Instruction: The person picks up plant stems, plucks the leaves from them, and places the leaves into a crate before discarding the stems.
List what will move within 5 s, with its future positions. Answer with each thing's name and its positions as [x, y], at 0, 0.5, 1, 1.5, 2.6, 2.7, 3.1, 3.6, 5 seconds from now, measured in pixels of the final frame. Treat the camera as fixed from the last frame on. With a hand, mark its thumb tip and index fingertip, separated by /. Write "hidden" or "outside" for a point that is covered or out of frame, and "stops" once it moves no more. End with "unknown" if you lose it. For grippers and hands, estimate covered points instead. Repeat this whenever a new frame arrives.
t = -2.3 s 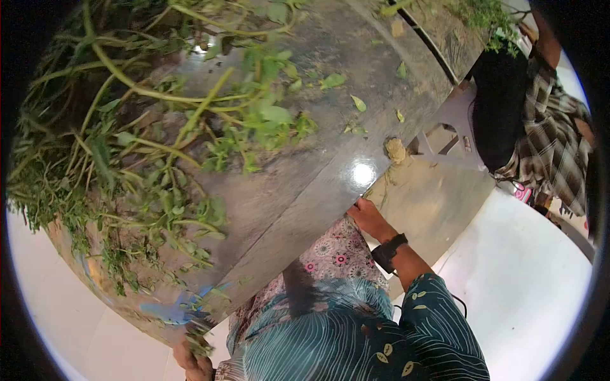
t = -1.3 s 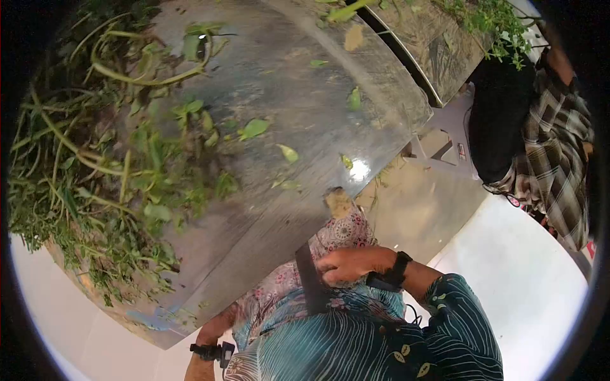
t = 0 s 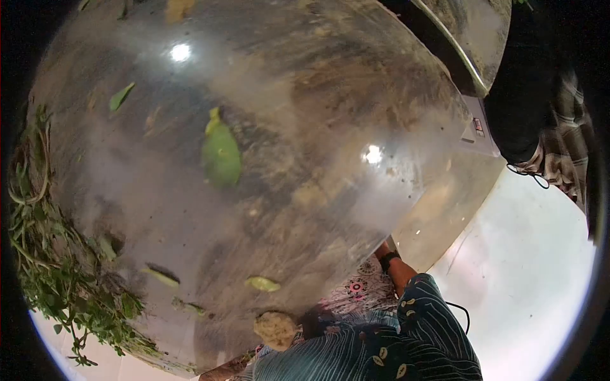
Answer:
short forked leafy stem: hidden hidden hidden hidden [289, 330] [289, 336] [275, 336] outside [264, 375]
right hand: [359, 231]/[363, 231] [359, 236]/[360, 229] [370, 251]/[368, 243] [387, 267]/[382, 258] [381, 219]/[375, 209] [376, 217]/[373, 203] [342, 262]/[334, 247] outside [264, 379]/[252, 380]

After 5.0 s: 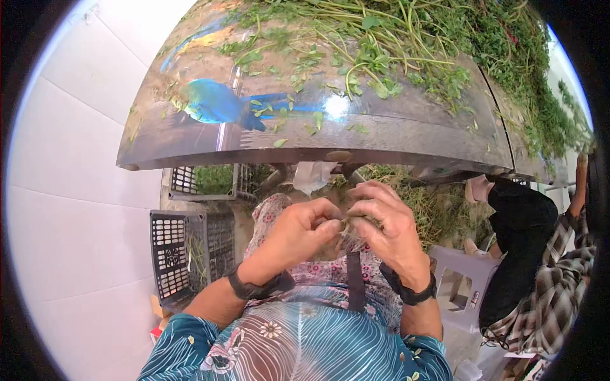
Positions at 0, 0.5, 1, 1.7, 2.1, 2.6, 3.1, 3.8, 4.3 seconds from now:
short forked leafy stem: [343, 227] [343, 216] [333, 218] [256, 220] [220, 231] hidden hidden hidden hidden
branching leafy green stem: hidden hidden hidden hidden hidden hidden hidden [389, 45] [400, 32]
left hand: [337, 226]/[335, 222] [328, 222]/[328, 219] [317, 222]/[316, 221] [250, 223]/[259, 217] [213, 238]/[217, 235] [177, 230]/[180, 223] [334, 144]/[348, 136] [339, 132]/[352, 130] [340, 129]/[349, 125]
right hand: [358, 221]/[357, 206] [415, 183]/[412, 177] [356, 223]/[353, 210] [360, 208]/[355, 205] [272, 189]/[270, 182] [395, 182]/[378, 166] [364, 63]/[359, 41] [402, 41]/[395, 36] [409, 2]/outside

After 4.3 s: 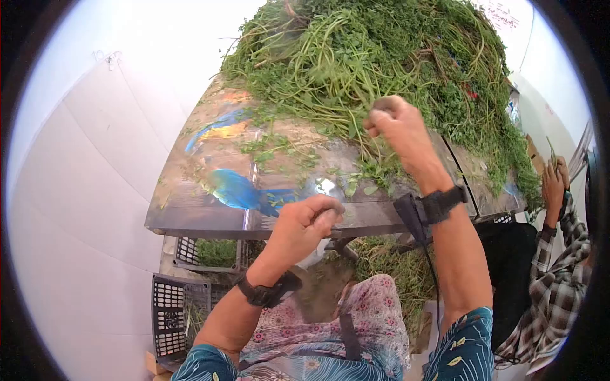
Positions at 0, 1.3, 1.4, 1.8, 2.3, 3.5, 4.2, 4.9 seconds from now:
branching leafy green stem: [370, 138] [293, 254] [289, 261] [295, 254] [329, 267] [335, 278] [340, 290] [340, 295]
left hand: [332, 215]/[338, 211] [314, 275]/[317, 268] [307, 274]/[308, 269] [300, 281]/[305, 280] [325, 293]/[325, 289] [328, 299]/[329, 295] [325, 306]/[325, 300] [325, 304]/[323, 304]
right hand: [375, 115]/[371, 108] [323, 285]/[314, 278] [320, 296]/[311, 286] [364, 286]/[352, 283] [333, 288]/[333, 284] [353, 308]/[349, 302] [359, 287]/[353, 278] [354, 284]/[353, 281]

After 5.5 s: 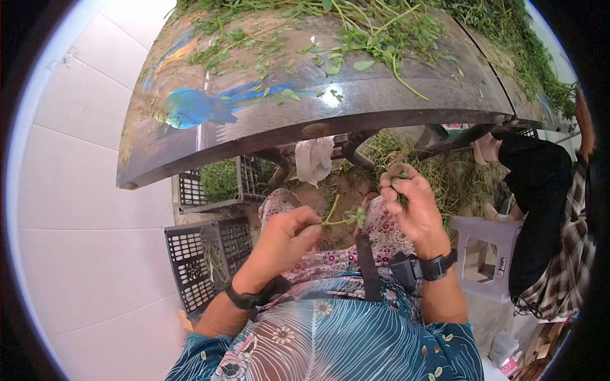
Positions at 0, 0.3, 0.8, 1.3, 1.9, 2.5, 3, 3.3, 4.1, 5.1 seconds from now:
branching leafy green stem: [333, 221] [335, 220] [332, 225] [318, 219] [322, 226] hidden hidden hidden hidden hidden
long thin leafy stem: [240, 42] [240, 42] [240, 42] [240, 42] [240, 42] [240, 42] [240, 42] [237, 50] [296, 135] [318, 176]
handful of plucked green leaves: [400, 189] [398, 193] [394, 201] [391, 208] [361, 221] [367, 218] [372, 227] [365, 229] [362, 191] [386, 197]
left hand: [318, 230]/[318, 230] [320, 229]/[319, 230] [312, 233]/[311, 235] [300, 228]/[302, 231] [298, 237]/[300, 239] [170, 247]/[167, 238] [191, 74]/[197, 54] [199, 70]/[196, 70] [261, 163]/[263, 148] [325, 213]/[335, 202]
right hand: [396, 182]/[392, 172] [375, 212]/[372, 206] [366, 229]/[364, 222] [389, 196]/[379, 185] [346, 224]/[345, 217] [361, 210]/[357, 195] [359, 221]/[359, 208] [356, 219]/[352, 213] [353, 156]/[326, 149] [390, 187]/[384, 183]

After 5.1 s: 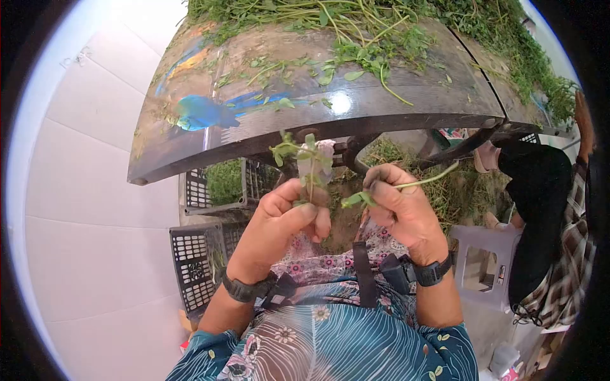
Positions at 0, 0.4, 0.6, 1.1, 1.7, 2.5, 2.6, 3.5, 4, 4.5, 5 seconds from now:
long thin leafy stem: [311, 176] [316, 184] [327, 188] [332, 198] [333, 197] [362, 213] [362, 219] [330, 208] [325, 203] [330, 215] [327, 215]
handful of plucked green leaves: [372, 195] hidden hidden hidden hidden [398, 198] [393, 208] [356, 216] [350, 223] [343, 230] hidden
left hand: [313, 207]/[323, 198] [316, 206]/[327, 217] [321, 210]/[331, 222] [326, 216]/[329, 229] [325, 215]/[328, 226] [336, 216]/[342, 235] [339, 224]/[345, 239] [334, 211]/[330, 201] [323, 206]/[322, 202] [326, 214]/[319, 215] [322, 211]/[316, 214]
right hand: [374, 185]/[370, 183] [340, 218]/[337, 217] [331, 235]/[329, 234] [362, 230]/[358, 237] [389, 209]/[383, 212] [381, 209]/[379, 175] [372, 208]/[369, 186] [341, 218]/[338, 206] [338, 218]/[335, 205] [343, 234]/[339, 231] [361, 229]/[354, 232]

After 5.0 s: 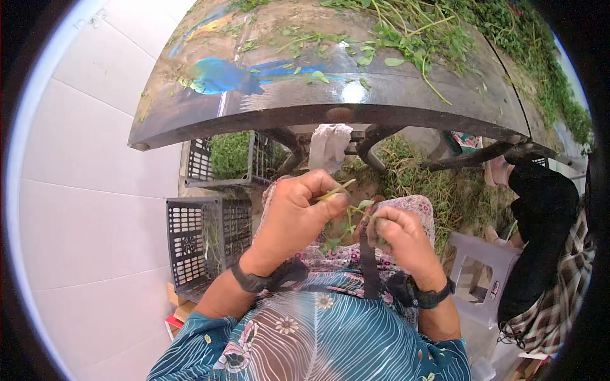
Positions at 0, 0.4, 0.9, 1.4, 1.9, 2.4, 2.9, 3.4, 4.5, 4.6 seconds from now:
long thin leafy stem: [345, 205] [350, 200] [350, 202] [349, 206] [348, 210] [353, 211] [345, 201] [336, 203] [337, 200] [333, 198]
handful of plucked green leaves: hidden hidden hidden [376, 215] [386, 223] [378, 222] hidden hidden hidden hidden
left hand: [344, 200]/[336, 202] [350, 203]/[343, 204] [344, 195]/[338, 198] [347, 194]/[345, 199] [342, 195]/[342, 198] [346, 197]/[341, 203] [339, 188]/[337, 194] [327, 193]/[324, 197] [334, 191]/[325, 199] [327, 184]/[321, 192]
right hand: [379, 225]/[371, 227] [384, 223]/[377, 222] [381, 199]/[372, 188] [377, 194]/[360, 199] [379, 201]/[371, 200] [373, 206]/[367, 209] [346, 217]/[337, 216] [359, 225]/[354, 223] [347, 225]/[348, 218] [348, 229]/[349, 224]

